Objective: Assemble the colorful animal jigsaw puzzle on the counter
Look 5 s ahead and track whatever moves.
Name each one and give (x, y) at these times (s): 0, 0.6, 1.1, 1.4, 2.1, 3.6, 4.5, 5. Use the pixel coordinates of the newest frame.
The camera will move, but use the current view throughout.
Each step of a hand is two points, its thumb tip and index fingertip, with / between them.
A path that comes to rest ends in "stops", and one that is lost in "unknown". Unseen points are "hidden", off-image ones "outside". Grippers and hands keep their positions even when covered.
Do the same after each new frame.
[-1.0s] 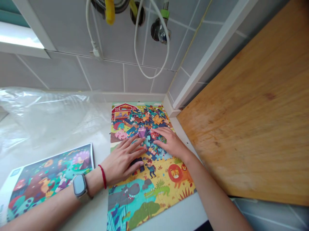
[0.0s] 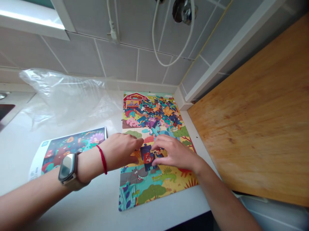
navy puzzle piece with red animal's head: (149, 158) (145, 153) (146, 151) (144, 150) (143, 149) (127, 159) (127, 160) (125, 161)
navy puzzle piece with red animal's body: (149, 166) (148, 167) (149, 165) (146, 165) (142, 163) (126, 175) (126, 175) (125, 179)
left hand: (134, 157)/(135, 150) (143, 154)/(147, 149) (141, 156)/(148, 141) (130, 137)/(136, 134) (122, 152)/(111, 158) (118, 210)/(122, 201) (118, 210)/(122, 202) (119, 211)/(118, 202)
right hand: (149, 165)/(151, 154) (150, 167)/(152, 163) (150, 153)/(155, 154) (155, 141)/(156, 142) (146, 164)/(141, 152) (133, 183)/(130, 165) (133, 180)/(127, 168) (137, 163)/(128, 158)

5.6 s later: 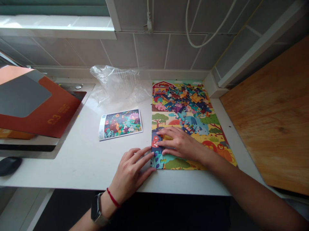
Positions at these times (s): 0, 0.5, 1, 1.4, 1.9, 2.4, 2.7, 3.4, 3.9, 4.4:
turquoise leaf-pattern corner puzzle piece: (157, 160) (155, 159) (153, 156) (153, 156) (154, 154) (155, 153) (157, 146) (157, 151) stops
left hand: (152, 166)/(154, 154) (150, 164)/(154, 163) (146, 164)/(153, 160) (146, 164)/(152, 161) (146, 162)/(153, 157) (144, 159)/(154, 156) (148, 149)/(156, 147) (150, 153)/(155, 155) (149, 154)/(153, 156) (151, 154)/(153, 158)
right hand: (163, 152)/(156, 145) (159, 151)/(156, 142) (158, 150)/(155, 140) (159, 146)/(156, 139) (159, 147)/(157, 139) (160, 147)/(155, 140) (161, 147)/(155, 140) (161, 149)/(155, 140) (161, 147)/(154, 140) (161, 143)/(156, 138)

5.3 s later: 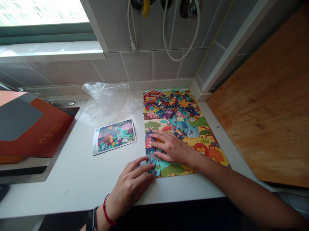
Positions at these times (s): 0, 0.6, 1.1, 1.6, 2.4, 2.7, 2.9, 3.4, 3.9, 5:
navy puzzle piece with red animal's head: (149, 138) (151, 136) (152, 134) (152, 134) (151, 131) stops
navy puzzle piece with red animal's body: (150, 150) (151, 154) (151, 147) (152, 147) (152, 146) (153, 143) stops
left hand: (151, 178)/(155, 177) (147, 147)/(153, 138) (150, 152)/(152, 135) (150, 151)/(152, 134) (149, 153)/(152, 140) (149, 154)/(152, 145) (148, 153)/(152, 146) (147, 152)/(152, 146) (147, 151)/(154, 143) (176, 148)/(177, 146)
right hand: (155, 153)/(150, 145) (156, 153)/(150, 146) (156, 149)/(151, 143) (156, 149)/(152, 141) (158, 144)/(151, 137) (158, 144)/(150, 135) (158, 144)/(151, 135) (158, 145)/(152, 135) (157, 147)/(153, 136) (200, 125)/(195, 115)

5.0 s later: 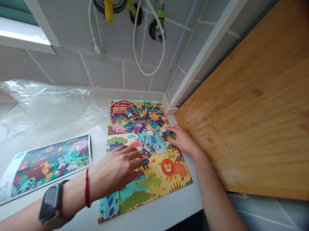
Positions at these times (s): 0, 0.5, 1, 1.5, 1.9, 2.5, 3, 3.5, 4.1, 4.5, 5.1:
blue puzzle piece with orange patch: (168, 133) (160, 139) (152, 148) (151, 148) stops
purple puzzle piece: (139, 128) (139, 128) (138, 128) (137, 134) (144, 139) (154, 149) (154, 149) (154, 148) stops
dark teal patterned puzzle piece: hidden hidden hidden hidden hidden hidden (129, 128) (130, 132) (147, 142) (157, 141) (158, 139)
left hand: (141, 170)/(143, 167) (141, 152)/(151, 147) (135, 137)/(140, 128) (136, 138)/(136, 133) (143, 137)/(143, 136) (137, 140)/(141, 129) (124, 130)/(134, 124) (129, 137)/(132, 124) (148, 149)/(148, 139) (143, 127)/(145, 115) (129, 121)/(126, 104)
right hand: (168, 138)/(165, 128) (161, 140)/(156, 136) (147, 155)/(150, 139) (149, 155)/(151, 144) (150, 138)/(149, 132) (156, 147)/(155, 144) (154, 140)/(152, 137) (154, 140)/(152, 140) (151, 141)/(149, 135) (153, 140)/(152, 140) (154, 139)/(152, 137)

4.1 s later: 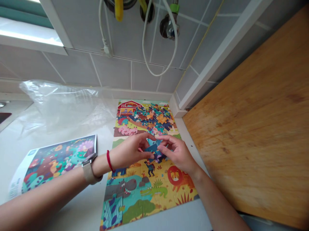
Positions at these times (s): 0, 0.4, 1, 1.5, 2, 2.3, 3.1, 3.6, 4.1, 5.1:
dark teal patterned puzzle piece: (153, 147) (164, 146) (165, 144) hidden hidden hidden hidden hidden hidden hidden
orange puzzle piece: (162, 119) (162, 119) (162, 119) (153, 113) (145, 108) (152, 103) (156, 118) (159, 117) (141, 124) hidden
heap of loose colorful puzzle pieces: (151, 118) (154, 118) (150, 117) (146, 115) (142, 116) (145, 115) stops
left hand: (154, 155)/(154, 143) (149, 130)/(152, 118) (135, 123)/(132, 105) (133, 111)/(138, 109) (130, 111)/(138, 109) (137, 119)/(140, 110) (132, 108)/(134, 106) (138, 117)/(141, 115) (133, 127)/(137, 116) (131, 108)/(132, 110)
right hand: (157, 146)/(155, 139) (159, 145)/(159, 144) (160, 143)/(158, 141) (151, 123)/(149, 119) (145, 107)/(143, 107) (154, 100)/(153, 101) (146, 110)/(146, 105) (159, 127)/(159, 117) (148, 129)/(142, 110) (154, 109)/(152, 111)

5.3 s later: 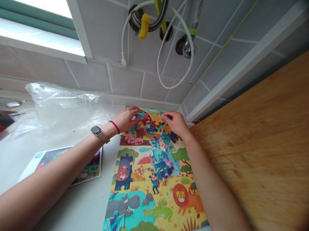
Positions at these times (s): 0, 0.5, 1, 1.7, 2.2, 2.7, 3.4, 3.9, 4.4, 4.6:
left hand: (143, 118)/(145, 113) (143, 122)/(144, 123) (142, 127)/(147, 125) (147, 135)/(148, 133) (141, 132)/(143, 130) (146, 128)/(150, 121) (139, 135)/(142, 119) (148, 139)/(152, 123) (152, 135)/(148, 132) (153, 135)/(154, 126)
right hand: (161, 116)/(160, 118) (154, 125)/(154, 125) (164, 127)/(164, 123) (173, 120)/(171, 118) (161, 130)/(164, 122) (161, 121)/(163, 120) (151, 131)/(149, 119) (168, 131)/(165, 129) (172, 120)/(165, 116) (162, 126)/(159, 116)

